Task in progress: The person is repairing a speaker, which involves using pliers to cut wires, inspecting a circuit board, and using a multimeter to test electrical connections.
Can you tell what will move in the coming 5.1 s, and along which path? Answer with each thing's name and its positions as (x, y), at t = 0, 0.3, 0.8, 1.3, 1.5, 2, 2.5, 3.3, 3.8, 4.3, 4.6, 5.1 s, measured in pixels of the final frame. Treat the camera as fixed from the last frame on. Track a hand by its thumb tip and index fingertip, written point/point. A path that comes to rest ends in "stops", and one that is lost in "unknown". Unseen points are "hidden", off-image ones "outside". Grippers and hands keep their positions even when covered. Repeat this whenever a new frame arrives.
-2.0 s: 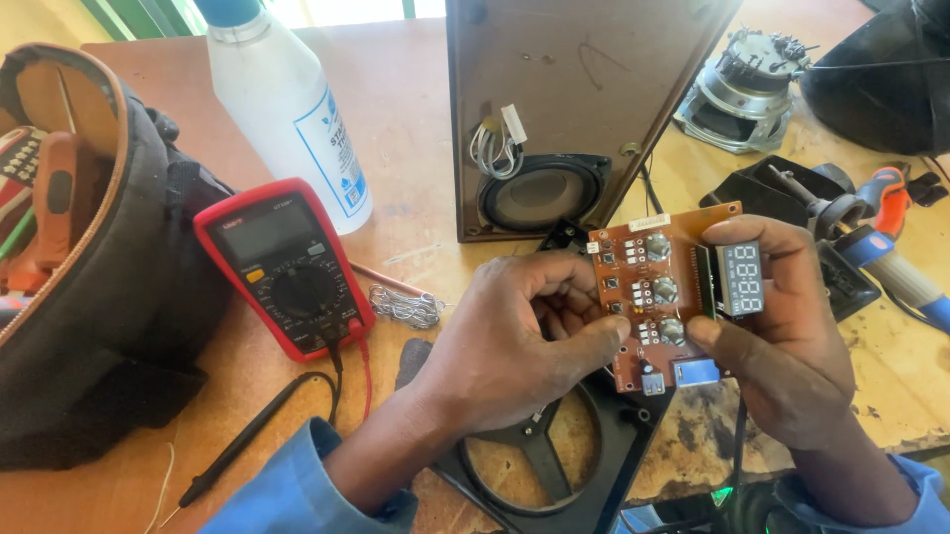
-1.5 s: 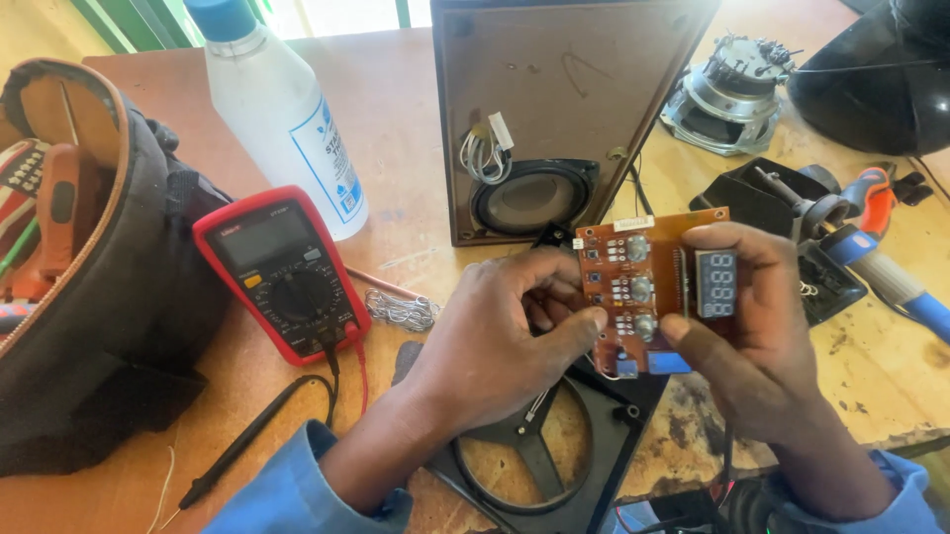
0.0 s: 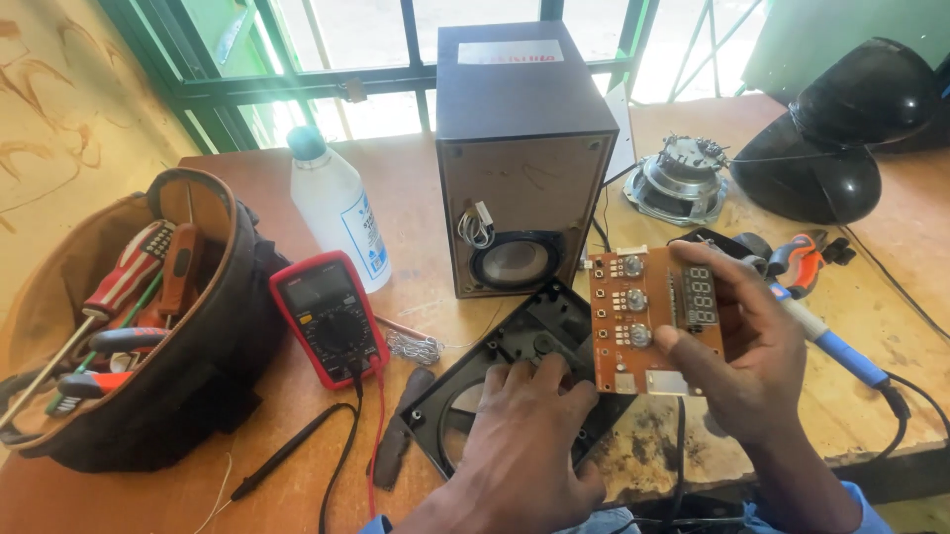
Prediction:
circuit board with digital display: (653, 320) (662, 320) (855, 274) (701, 319) (665, 328) (588, 322) (527, 305) (534, 310) stops
black plastic speaker front panel: (512, 383) (511, 384) (559, 311) (500, 48) (504, 67) (529, 70) (499, 91) (499, 91) hidden hidden hidden hidden
left hand: (592, 469)/(584, 417) (594, 453)/(583, 437) (614, 421)/(604, 407) (480, 95)/(533, 78) (484, 123)/(516, 110) (451, 110)/(488, 79) (523, 312)/(494, 241) (485, 321)/(504, 296) (491, 314)/(504, 293) (495, 330)/(497, 289) (497, 326)/(496, 289) (505, 336)/(501, 284)
right hand: (663, 334)/(678, 253) (678, 333)/(689, 254) (857, 309)/(892, 290) (728, 327)/(699, 252) (692, 329)/(668, 251) (605, 326)/(581, 258) (536, 307)/(509, 261) (554, 315)/(530, 266) (546, 311)/(525, 265) stops

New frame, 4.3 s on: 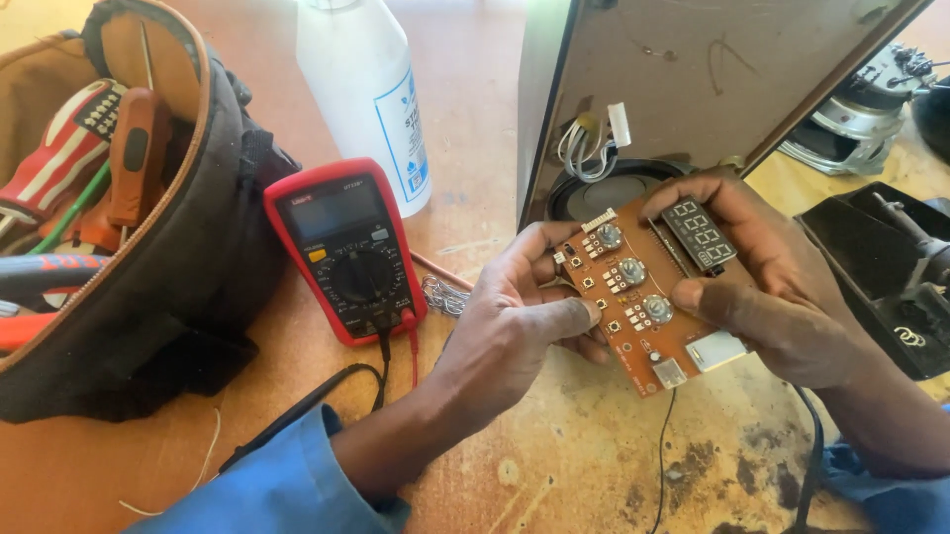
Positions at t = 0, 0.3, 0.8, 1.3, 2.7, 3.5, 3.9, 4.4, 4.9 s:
circuit board with digital display: (653, 288) (652, 291) (653, 290) (656, 293) (619, 196) (629, 242) (656, 320) (643, 323) (621, 304)
left hand: (599, 310)/(599, 244) (603, 305)/(595, 243) (626, 327)/(601, 236) (616, 303)/(609, 236) (516, 228)/(564, 261) (600, 317)/(553, 342) (582, 423)/(639, 309) (626, 337)/(621, 287) (610, 319)/(608, 258)
right hand: (687, 289)/(651, 215) (686, 295)/(649, 218) (687, 289)/(649, 215) (692, 292)/(655, 217) (701, 214)/(693, 265) (724, 227)/(713, 251) (734, 248)/(735, 295) (678, 256)/(646, 255) (671, 324)/(635, 254)

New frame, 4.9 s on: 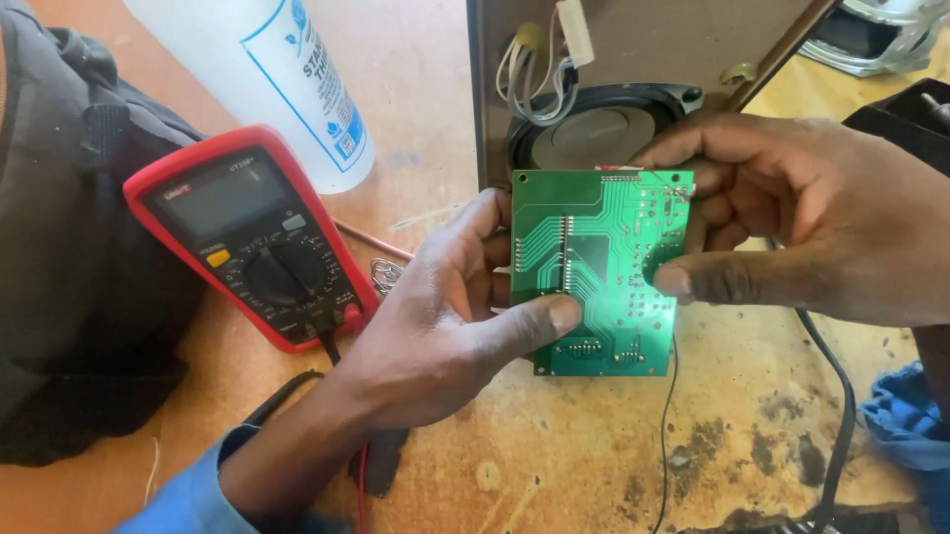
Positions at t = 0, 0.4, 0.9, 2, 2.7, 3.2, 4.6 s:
circuit board with digital display: (601, 273) (606, 275) (620, 281) (608, 276) (619, 289) (620, 308) (597, 306)
left hand: (578, 307)/(580, 218) (581, 316)/(583, 219) (582, 336)/(592, 219) (582, 332)/(560, 233) (563, 323)/(581, 219) (545, 330)/(585, 224) (553, 328)/(579, 225)
right hand: (666, 289)/(620, 204) (672, 296)/(625, 196) (693, 320)/(646, 180) (673, 295)/(606, 195) (708, 294)/(631, 214) (707, 344)/(651, 281) (675, 373)/(608, 289)

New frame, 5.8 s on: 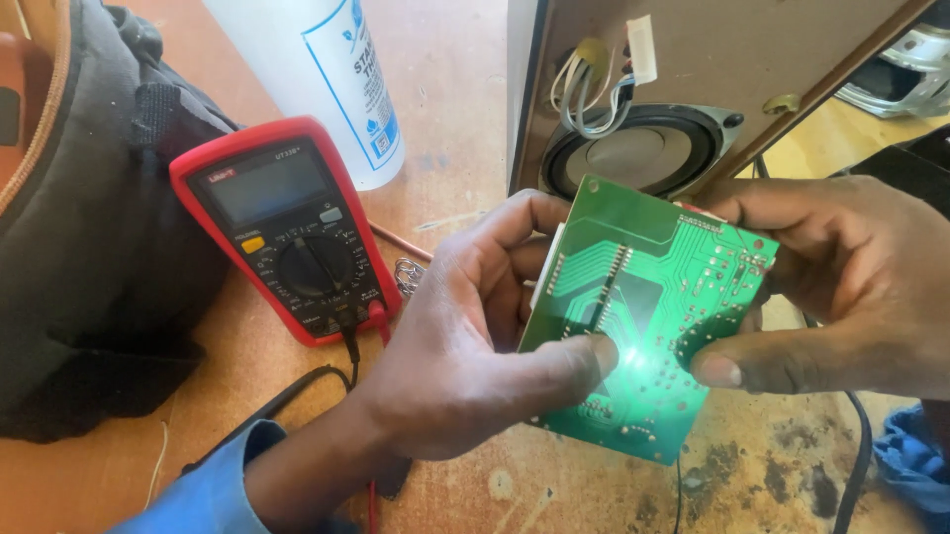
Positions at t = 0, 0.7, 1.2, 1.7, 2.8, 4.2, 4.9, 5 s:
circuit board with digital display: (644, 317) (656, 327) (655, 322) (652, 279) (771, 318) (686, 313) (691, 296) (694, 300)
left hand: (612, 350)/(609, 243) (637, 373)/(621, 244) (630, 371)/(614, 248) (613, 368)/(624, 216) (621, 327)/(635, 266) (599, 281)/(598, 275) (633, 300)/(615, 281) (636, 302)/(618, 283)
right hand: (698, 375)/(640, 274) (723, 376)/(648, 249) (726, 390)/(638, 243) (689, 332)/(621, 214) (794, 221)/(736, 222) (691, 282)/(705, 257) (697, 283)/(751, 254) (687, 310)/(756, 259)

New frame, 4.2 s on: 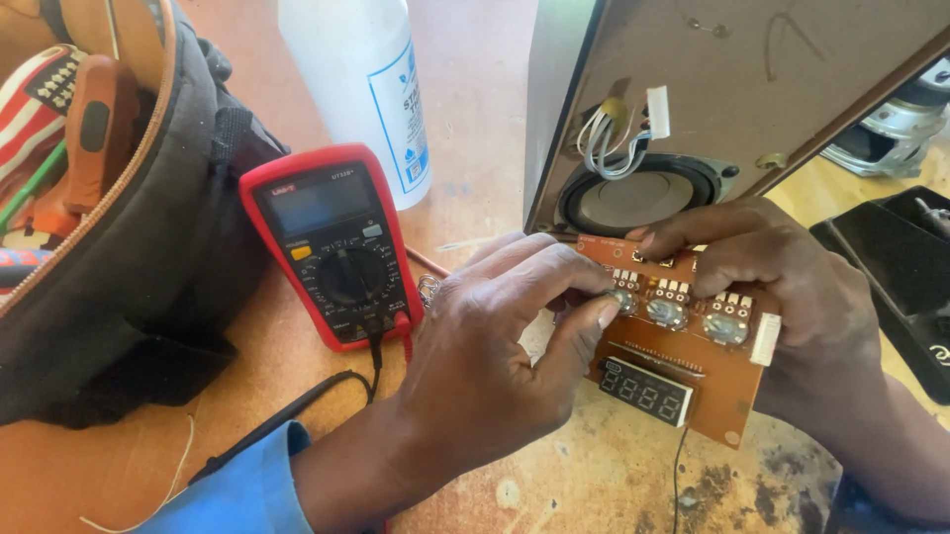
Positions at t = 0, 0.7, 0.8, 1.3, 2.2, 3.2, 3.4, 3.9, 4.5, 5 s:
circuit board with digital display: (680, 338) (683, 323) (685, 326) (689, 329) (694, 339) (630, 378) (605, 394) (583, 387) stops
red digital multimeter: (331, 248) (331, 248) (331, 248) (331, 248) (331, 248) (331, 248) (331, 248) (331, 248) (326, 269) (322, 279)
left hand: (605, 303)/(605, 298) (636, 318)/(621, 303) (639, 320)/(623, 304) (629, 319)/(625, 311) (632, 325)/(635, 319) (591, 324)/(612, 316) (593, 354)/(619, 337) (285, 110)/(306, 61) (318, 173)/(310, 191) (316, 160)/(314, 185)
right hand: (685, 310)/(697, 289) (690, 312)/(737, 289) (680, 335)/(741, 293) (692, 321)/(748, 297) (731, 285)/(769, 300) (656, 443)/(643, 333) (652, 448)/(642, 360) (624, 307)/(626, 267) (343, 303)/(380, 283) (346, 309)/(307, 295)

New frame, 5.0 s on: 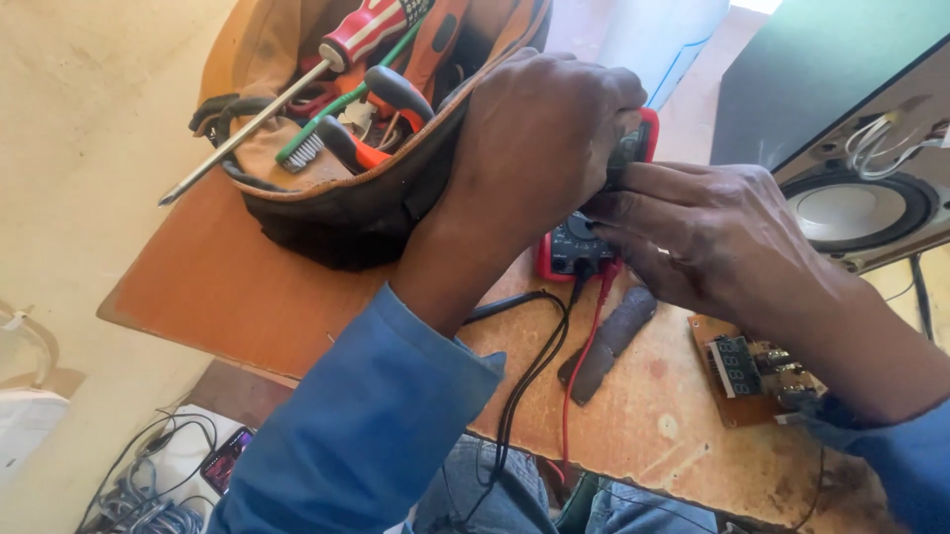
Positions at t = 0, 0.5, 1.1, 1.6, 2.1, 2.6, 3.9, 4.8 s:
red digital multimeter: (597, 205) (597, 207) (612, 187) stops
black multimeter probe with lead: (478, 314) (478, 314) (480, 295) (521, 159) (770, 34) (783, 261) (716, 296) (573, 262)
red multimeter test lead: (570, 386) (570, 386) (570, 386) (570, 386) (570, 386) (570, 386) (622, 451) (887, 223)
left hand: (625, 108)/(608, 129) (626, 115)/(605, 135) (439, 329)/(485, 296) (530, 198)/(540, 147) (864, 81)/(841, 27) outside/(815, 318) (943, 356)/(780, 363) (636, 270)/(586, 302)
right hand: (613, 233)/(581, 213) (605, 228)/(590, 214) (662, 330)/(648, 322) (688, 337)/(677, 320) (645, 406)/(619, 381) (844, 274)/(837, 288) (647, 466)/(614, 451) outside

